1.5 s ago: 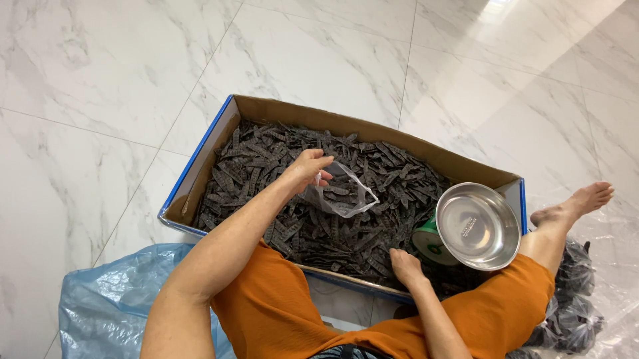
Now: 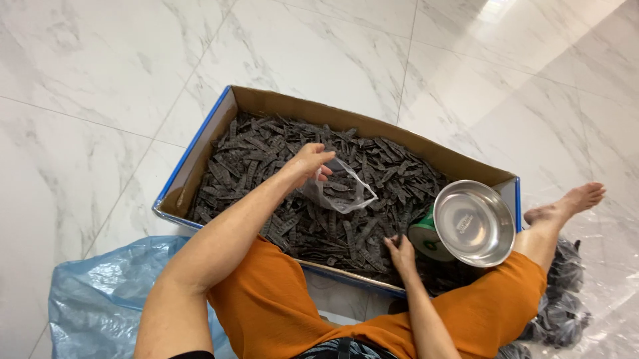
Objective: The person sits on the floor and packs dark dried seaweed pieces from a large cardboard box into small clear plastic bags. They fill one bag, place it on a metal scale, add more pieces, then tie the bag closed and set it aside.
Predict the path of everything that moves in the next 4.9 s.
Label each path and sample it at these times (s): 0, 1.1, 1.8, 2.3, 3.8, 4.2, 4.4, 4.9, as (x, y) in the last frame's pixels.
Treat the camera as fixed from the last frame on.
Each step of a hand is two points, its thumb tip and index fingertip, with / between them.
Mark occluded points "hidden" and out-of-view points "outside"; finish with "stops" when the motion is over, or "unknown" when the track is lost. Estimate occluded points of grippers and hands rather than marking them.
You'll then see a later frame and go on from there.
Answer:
small clear plastic bag: (339, 186) (331, 186) (341, 175) (338, 175) (328, 196) stops
handful of dark dried seaweed: (396, 240) (336, 164) hidden hidden hidden hidden hidden hidden
handful of dark dried seaweed: hidden hidden hidden hidden (400, 219) (386, 239) (384, 239) (402, 223)
right hand: (385, 236)/(394, 237) (333, 174)/(331, 156) (356, 220)/(362, 220) (364, 195)/(366, 192) (391, 216)/(394, 221) (374, 246)/(384, 237) (381, 242)/(388, 235) (393, 225)/(393, 223)

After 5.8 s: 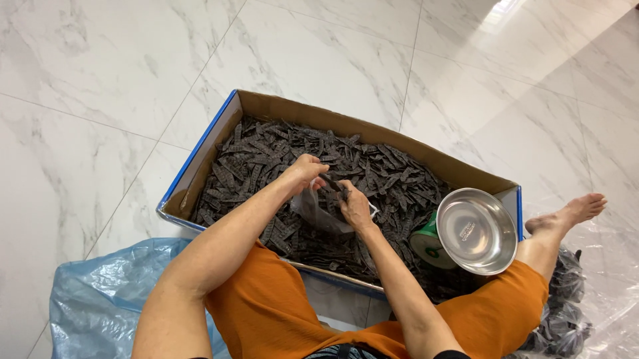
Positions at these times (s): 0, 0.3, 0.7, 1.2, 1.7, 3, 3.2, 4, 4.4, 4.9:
handful of dark dried seaweed: (336, 186) (330, 198) hidden hidden hidden hidden hidden hidden hidden hidden
handful of dark dried seaweed: hidden hidden hidden hidden hidden (364, 242) (361, 241) (378, 232) (379, 236) (378, 221)
left hand: (326, 167)/(315, 161) (327, 171)/(317, 161) (313, 188)/(321, 170) (317, 180)/(323, 159) (318, 182)/(326, 160) (318, 184)/(325, 162) (319, 182)/(325, 162) (320, 184)/(327, 163) (315, 182)/(323, 162) (315, 186)/(325, 164)
right hand: (339, 196)/(339, 184) (339, 199)/(337, 188) (346, 214)/(347, 206) (346, 272)/(351, 257) (342, 260)/(351, 260) (363, 253)/(372, 244) (361, 257)/(365, 242) (372, 239)/(386, 233) (386, 242)/(385, 233) (380, 224)/(387, 217)

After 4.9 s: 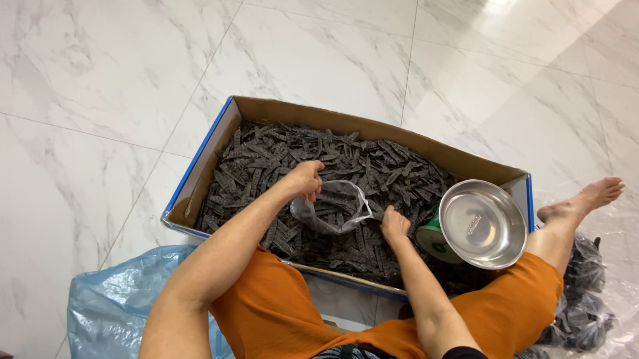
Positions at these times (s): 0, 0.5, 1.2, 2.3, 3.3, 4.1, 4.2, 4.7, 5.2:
handful of dark dried seaweed: (380, 213) (388, 215) (368, 180) hidden hidden hidden hidden hidden hidden
handful of dark dried seaweed: hidden hidden hidden hidden hidden hidden (401, 232) (399, 228) (383, 206)
left hand: (311, 184)/(320, 162) (308, 183)/(316, 161) (314, 172)/(319, 154) (310, 173)/(320, 155) (312, 179)/(319, 162) stops
right hand: (383, 216)/(390, 209) (385, 221)/(391, 216) (352, 186)/(355, 190) (370, 227)/(375, 226) (372, 239)/(382, 234) (399, 244)/(402, 241) (402, 238)/(403, 228) (396, 231)/(397, 228) (375, 204)/(381, 204)

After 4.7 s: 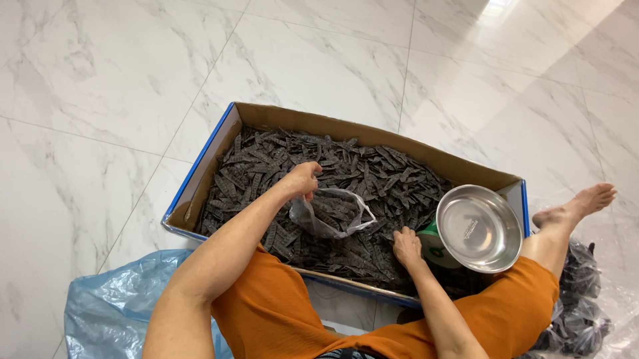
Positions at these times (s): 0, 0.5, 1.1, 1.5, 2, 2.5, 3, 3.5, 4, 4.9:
small clear plastic bag: (330, 213) (328, 212) (332, 210) (322, 217) (317, 214) (321, 210) (321, 214) (322, 211) (324, 210) (319, 206)
handful of dark dried seaweed: (396, 233) (381, 212) (406, 204) (323, 198) (318, 208) hidden hidden hidden hidden hidden
handful of dark dried seaweed: hidden hidden hidden hidden hidden hidden hidden hidden (354, 256) (368, 199)
right hand: (394, 237)/(395, 233) (373, 209)/(379, 210) (400, 194)/(400, 196) (317, 202)/(319, 196) (314, 210)/(315, 203) (345, 233)/(345, 228) (352, 282)/(346, 261) (362, 280)/(361, 255) (361, 282)/(357, 263) (355, 208)/(359, 202)

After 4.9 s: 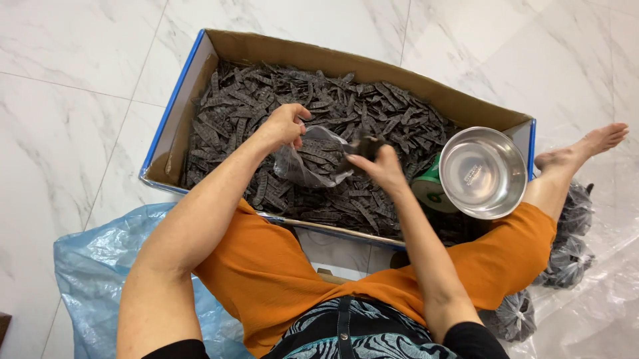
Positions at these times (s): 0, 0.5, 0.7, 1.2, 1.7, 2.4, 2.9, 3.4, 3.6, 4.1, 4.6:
small clear plastic bag: (312, 159) (310, 158) (315, 158) (322, 158) (458, 135) (529, 178) (540, 176) (522, 167) stops
handful of dark dried seaweed: (365, 149) (328, 140) (367, 134) hidden hidden hidden hidden hidden hidden hidden hidden
left hand: (296, 127)/(307, 114) (295, 126)/(302, 113) (292, 128)/(301, 113) (299, 125)/(305, 112) (435, 77)/(448, 49) (552, 130)/(554, 117) (556, 134)/(552, 97) unknown
right hand: (351, 159)/(355, 152) (319, 147)/(326, 129) (356, 137)/(366, 128) (365, 154)/(365, 161) (516, 150)/(514, 148) (592, 203)/(589, 202) (601, 225)/(617, 222) (473, 211)/(475, 208) (396, 194)/(403, 189) (371, 192)/(383, 186) (377, 177)/(392, 179)

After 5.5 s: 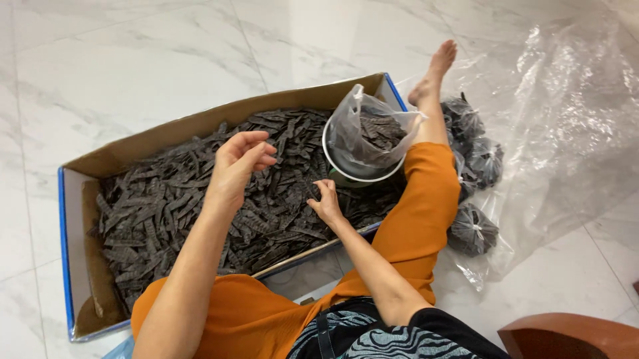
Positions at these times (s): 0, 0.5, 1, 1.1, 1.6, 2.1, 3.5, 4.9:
small clear plastic bag: (370, 134) (369, 136) (361, 144) (361, 143) (363, 137) (368, 131) (373, 132) (370, 136)
handful of dark dried seaweed: (315, 191) (407, 146) (360, 121) (357, 122) hidden hidden hidden hidden
left hand: (264, 145)/(267, 136) (373, 112)/(345, 93) (337, 104)/(339, 109) (335, 103)/(338, 107) (339, 107)/(338, 106) (265, 138)/(268, 133) (368, 119)/(344, 99) (265, 133)/(266, 130)
right hand: (307, 202)/(316, 184) (383, 151)/(402, 134) (365, 127)/(362, 108) (366, 135)/(359, 115) (368, 133)/(366, 123) (318, 240)/(310, 214) (398, 115)/(402, 107) (336, 225)/(338, 200)

